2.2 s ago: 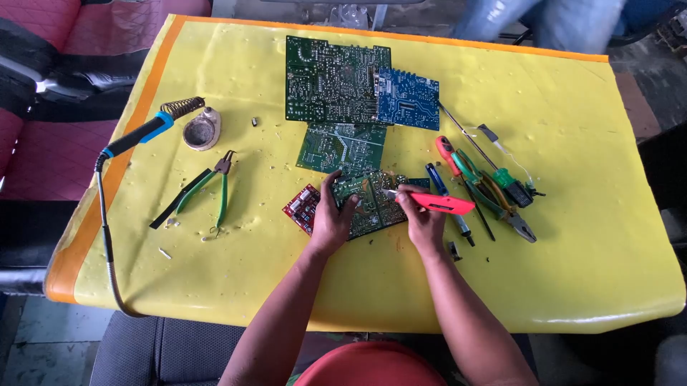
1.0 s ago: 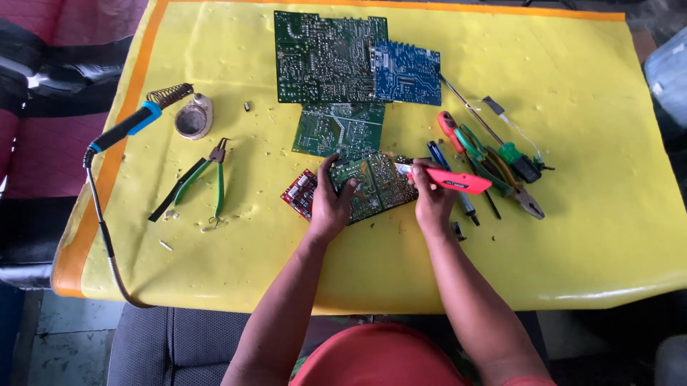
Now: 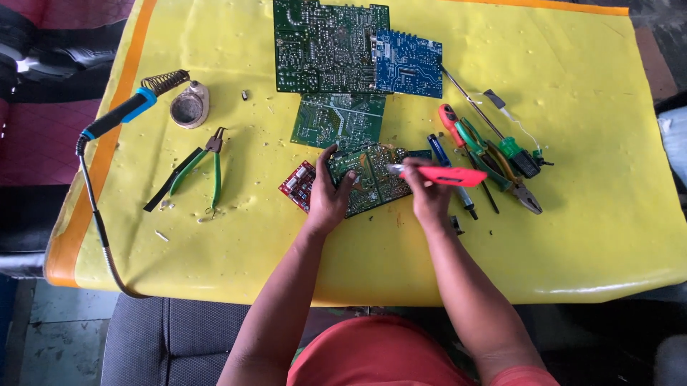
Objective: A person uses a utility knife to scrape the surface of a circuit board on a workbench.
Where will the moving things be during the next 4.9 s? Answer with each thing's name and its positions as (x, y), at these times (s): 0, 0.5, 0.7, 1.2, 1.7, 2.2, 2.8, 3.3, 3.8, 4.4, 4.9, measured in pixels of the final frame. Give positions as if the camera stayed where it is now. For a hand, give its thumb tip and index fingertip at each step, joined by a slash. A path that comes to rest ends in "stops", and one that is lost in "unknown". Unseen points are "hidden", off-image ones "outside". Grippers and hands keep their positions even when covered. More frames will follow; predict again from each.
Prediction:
red utility knife: (441, 175) (437, 175) (448, 172) (448, 175) (429, 181) (436, 175) stops
left hand: (354, 174)/(335, 146) (354, 171)/(328, 142) (352, 172)/(328, 143) (352, 172)/(332, 147) (349, 167)/(329, 143) (348, 169)/(327, 140) (347, 168)/(328, 142) (349, 170)/(331, 141) (345, 169)/(329, 143) (346, 169)/(329, 143) (353, 170)/(322, 138)
right hand: (403, 169)/(404, 165) (396, 173)/(399, 171) (415, 164)/(413, 161) (415, 166)/(413, 161) (387, 180)/(390, 170) (394, 172)/(397, 169) stops

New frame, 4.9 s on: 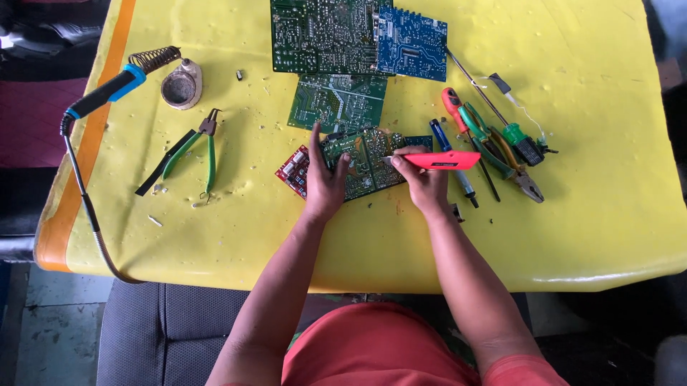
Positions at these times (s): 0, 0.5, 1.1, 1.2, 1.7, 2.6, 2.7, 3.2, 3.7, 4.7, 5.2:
small red circuit board: (296, 170) (296, 170) (296, 170) (296, 170) (300, 175) (297, 123) (311, 115) (346, 106) stops
left hand: (351, 156)/(319, 123) (369, 195)/(370, 193) (374, 208)/(368, 213) (368, 209)/(369, 211) (310, 187)/(288, 146) (299, 121)/(271, 89) (314, 115)/(290, 81) (337, 115)/(325, 97) (362, 187)/(318, 131) stops

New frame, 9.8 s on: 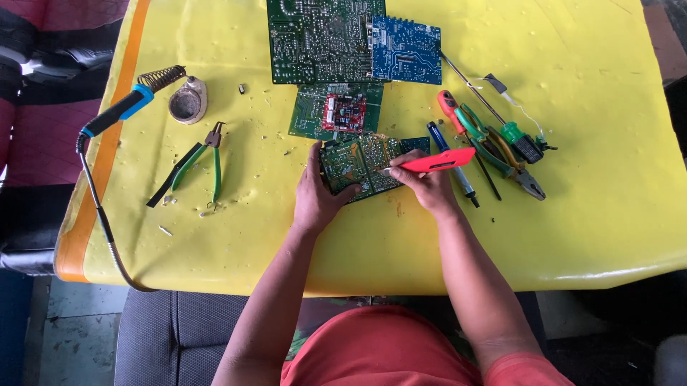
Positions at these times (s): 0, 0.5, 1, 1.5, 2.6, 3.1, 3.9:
red utility knife: (434, 162) (425, 167) (422, 172) (427, 167) (437, 172) (434, 173) (423, 172)
left hand: (363, 188)/(318, 139) (363, 187)/(317, 139) (363, 186)/(317, 138) (361, 188)/(313, 137) (347, 182)/(319, 141) stops
right hand: (390, 172)/(392, 167) (386, 170)/(388, 164) (383, 173)/(385, 165) (385, 170)/(390, 161) (398, 157)/(403, 147) (397, 159)/(401, 151) (391, 163)/(393, 156)

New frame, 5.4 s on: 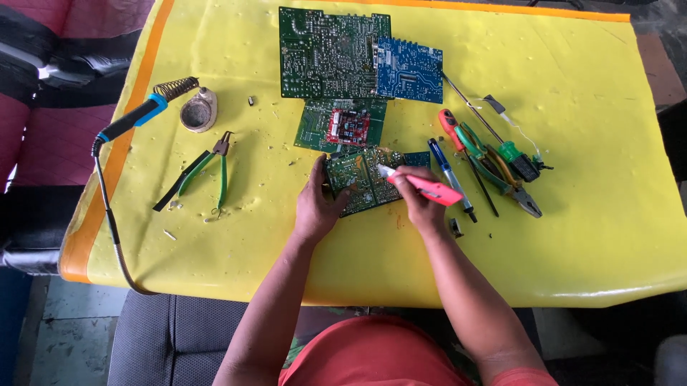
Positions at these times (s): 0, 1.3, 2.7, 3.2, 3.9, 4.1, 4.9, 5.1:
red utility knife: (424, 187) (433, 176) (433, 176) (434, 177) (433, 160) (433, 148) (426, 133) (424, 130)
right hand: (395, 180)/(397, 175) (407, 170)/(411, 163) (405, 169)/(411, 160) (404, 171)/(410, 162) (404, 163)/(417, 156) (402, 159)/(414, 151) (396, 153)/(399, 147) (395, 150)/(397, 145)

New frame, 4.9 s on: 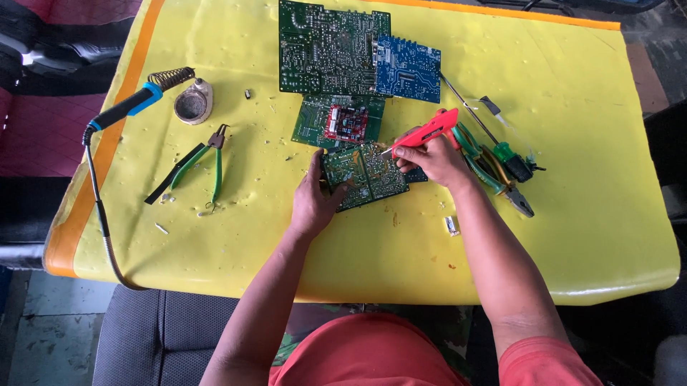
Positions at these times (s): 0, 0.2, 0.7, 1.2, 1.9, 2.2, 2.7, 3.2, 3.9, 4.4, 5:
red utility knife: (424, 132) (422, 129) (421, 126) (425, 131) (421, 127) (422, 129) (419, 128) (422, 130) (429, 142) (432, 163) (434, 170)
right hand: (394, 152)/(397, 145) (393, 148)/(395, 143) (392, 145)/(392, 144) (397, 146)/(397, 144) (394, 140)/(396, 142) (395, 147)/(396, 144) (393, 142)/(397, 143) (397, 144)/(400, 143) (400, 149)/(405, 151) (404, 159)/(407, 159) (405, 164)/(408, 162)

